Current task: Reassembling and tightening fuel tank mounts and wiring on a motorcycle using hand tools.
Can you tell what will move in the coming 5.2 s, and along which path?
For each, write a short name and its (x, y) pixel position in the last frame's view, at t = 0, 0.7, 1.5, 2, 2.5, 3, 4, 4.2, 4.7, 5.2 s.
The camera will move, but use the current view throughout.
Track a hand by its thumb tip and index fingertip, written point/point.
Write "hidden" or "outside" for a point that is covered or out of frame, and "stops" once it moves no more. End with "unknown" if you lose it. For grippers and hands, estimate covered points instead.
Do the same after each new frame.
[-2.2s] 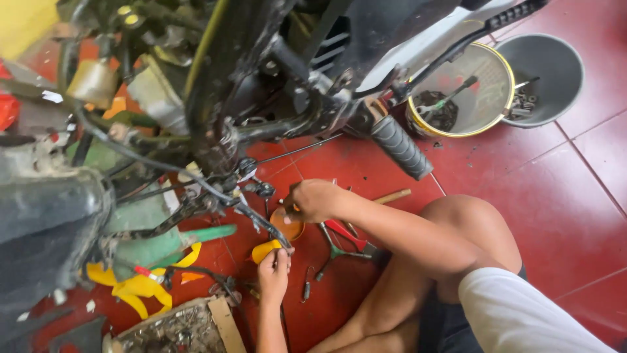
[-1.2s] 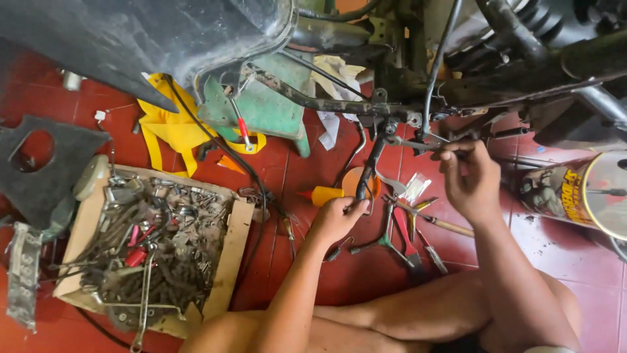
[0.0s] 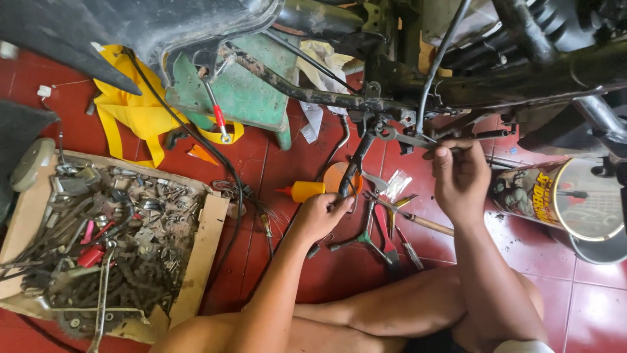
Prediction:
black motorcycle side stand: (357, 162) (358, 161) (356, 164) (360, 163) (358, 175) (358, 174) (352, 158) (353, 162) (352, 158) (342, 164)
silver open-end wrench: (414, 141) (403, 144) (390, 146) (463, 199) (436, 170) (405, 138) (389, 134) (393, 141) (393, 140) (433, 137)
left hand: (353, 198)/(344, 214) (353, 197)/(347, 212) (353, 197)/(346, 214) (357, 213)/(350, 213) (369, 232)/(355, 213) (368, 229)/(355, 227) (359, 202)/(342, 197) (357, 195)/(331, 169) (364, 195)/(338, 163) (352, 196)/(335, 170)
right hand: (444, 145)/(441, 147) (420, 148)/(418, 153) (397, 158)/(393, 176) (465, 201)/(451, 202) (414, 152)/(412, 145) (406, 148)/(420, 146) (393, 135)/(397, 160) (392, 142)/(389, 165) (397, 145)/(397, 163) (432, 141)/(445, 159)

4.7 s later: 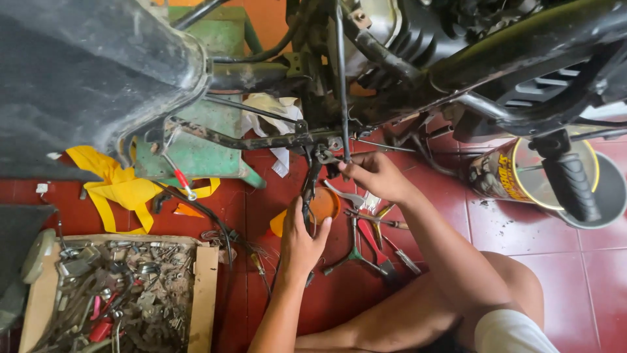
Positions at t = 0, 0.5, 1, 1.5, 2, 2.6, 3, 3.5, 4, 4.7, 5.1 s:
black motorcycle side stand: (311, 186) (308, 192) (309, 198) (318, 195) (319, 195) (318, 195) (316, 193) (315, 199) (314, 196) stops
silver open-end wrench: (338, 163) (369, 155) (322, 173) (326, 169) (322, 164) (324, 165) (324, 162) (325, 171) (323, 172) (365, 221) (359, 233)
left hand: (328, 217)/(299, 194) (321, 220)/(303, 199) (323, 218)/(309, 197) (335, 226)/(319, 205) (336, 224)/(319, 200) (333, 230)/(322, 205) (316, 205)/(323, 211) (309, 201)/(322, 206) (306, 193)/(321, 211) (344, 256)/(330, 240) (299, 287)/(296, 265)
right hand: (342, 166)/(349, 182) (369, 157)/(387, 169) (329, 176)/(336, 200) (333, 174)/(330, 199) (327, 169)/(323, 197) (324, 167)/(327, 194) (327, 162)/(324, 197) (316, 175)/(332, 201) (313, 178)/(320, 202) (362, 246)/(361, 240) (337, 263)/(333, 255)

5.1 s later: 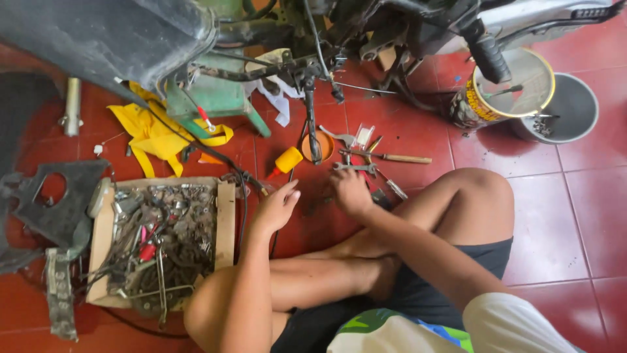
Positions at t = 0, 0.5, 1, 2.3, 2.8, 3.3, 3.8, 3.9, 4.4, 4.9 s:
black motorcycle side stand: (311, 123) (311, 123) (311, 123) (308, 125) (306, 123) (307, 124) (300, 114) stops
small metal coil spring: (313, 205) (315, 189) (317, 168) (306, 112) (304, 107) (301, 103) (307, 104) (304, 106) (299, 105) (301, 111)
dark-handled screwdriver: hidden hidden hidden (341, 150) (341, 150) (341, 150) (351, 148) (353, 147) (363, 146) (369, 142)
left hand: (298, 193)/(297, 182) (304, 207)/(305, 202) (314, 176)/(313, 170) (312, 172)/(309, 162) (312, 173)/(309, 161) (315, 171)/(311, 160) (305, 133)/(297, 121) (308, 116)/(299, 102) (307, 105)/(301, 100) (309, 112)/(302, 108)
right hand: (334, 188)/(331, 183) (321, 200)/(323, 194) (325, 168)/(325, 157) (311, 103)/(318, 105) (306, 95)/(310, 94) (299, 96)/(305, 93) (307, 96)/(313, 93) (302, 99)/(308, 96) (372, 152)/(371, 149) (368, 151)/(371, 145)

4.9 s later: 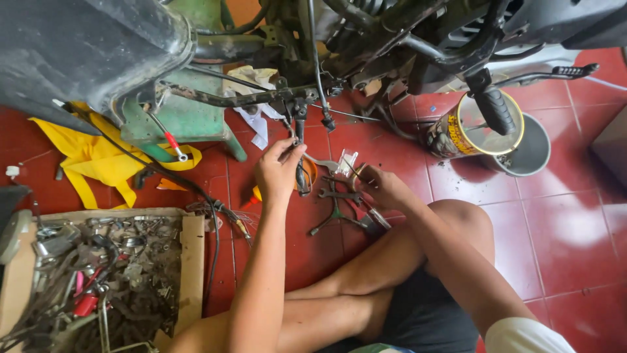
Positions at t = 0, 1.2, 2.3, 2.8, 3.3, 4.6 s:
black motorcycle side stand: (300, 157) (300, 157) (300, 157) (304, 142) (329, 152) (337, 150)
small metal coil spring: (294, 144) (301, 141) (302, 139) (313, 133) stops
dark-handled screwdriver: (361, 176) (334, 152) (331, 137) (336, 120) (325, 115) (362, 172)
left hand: (304, 146)/(295, 140) (314, 139)/(302, 134) (314, 136)/(304, 132) (322, 135)/(313, 133) (329, 135)/(321, 124) (326, 136)/(324, 130)
right hand: (359, 186)/(361, 178) (337, 163)/(335, 154) (327, 144)/(325, 143) (339, 130)/(338, 124) (336, 121)/(340, 116) (357, 173)/(359, 168)

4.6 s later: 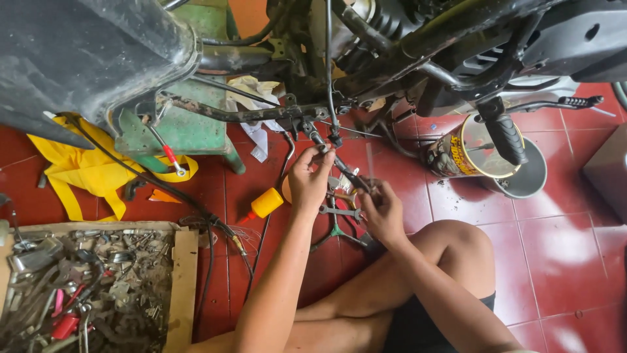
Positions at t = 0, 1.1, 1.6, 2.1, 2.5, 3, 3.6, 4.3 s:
black motorcycle side stand: (342, 167) (353, 158) (345, 156) (344, 154) (349, 159) stops
small metal coil spring: (322, 150) (326, 146) (325, 147) (327, 146) (326, 144) (331, 142) (329, 143) (309, 130)
dark-handled screwdriver: (366, 190) (373, 169) (372, 164) (360, 167) (357, 140) (351, 125) (337, 128) (323, 125)
left hand: (332, 154)/(329, 147) (335, 149)/(331, 142) (335, 149)/(333, 141) (337, 148)/(333, 142) (336, 149)/(332, 142) (340, 147)/(336, 142) (340, 147)/(336, 140) (312, 134)/(306, 122)
right hand: (361, 191)/(363, 186) (375, 175)/(371, 166) (359, 164)/(360, 155) (352, 169)/(351, 162) (352, 152)/(352, 145) (348, 126)/(350, 123) (341, 130)/(364, 136) (363, 131)/(361, 150)

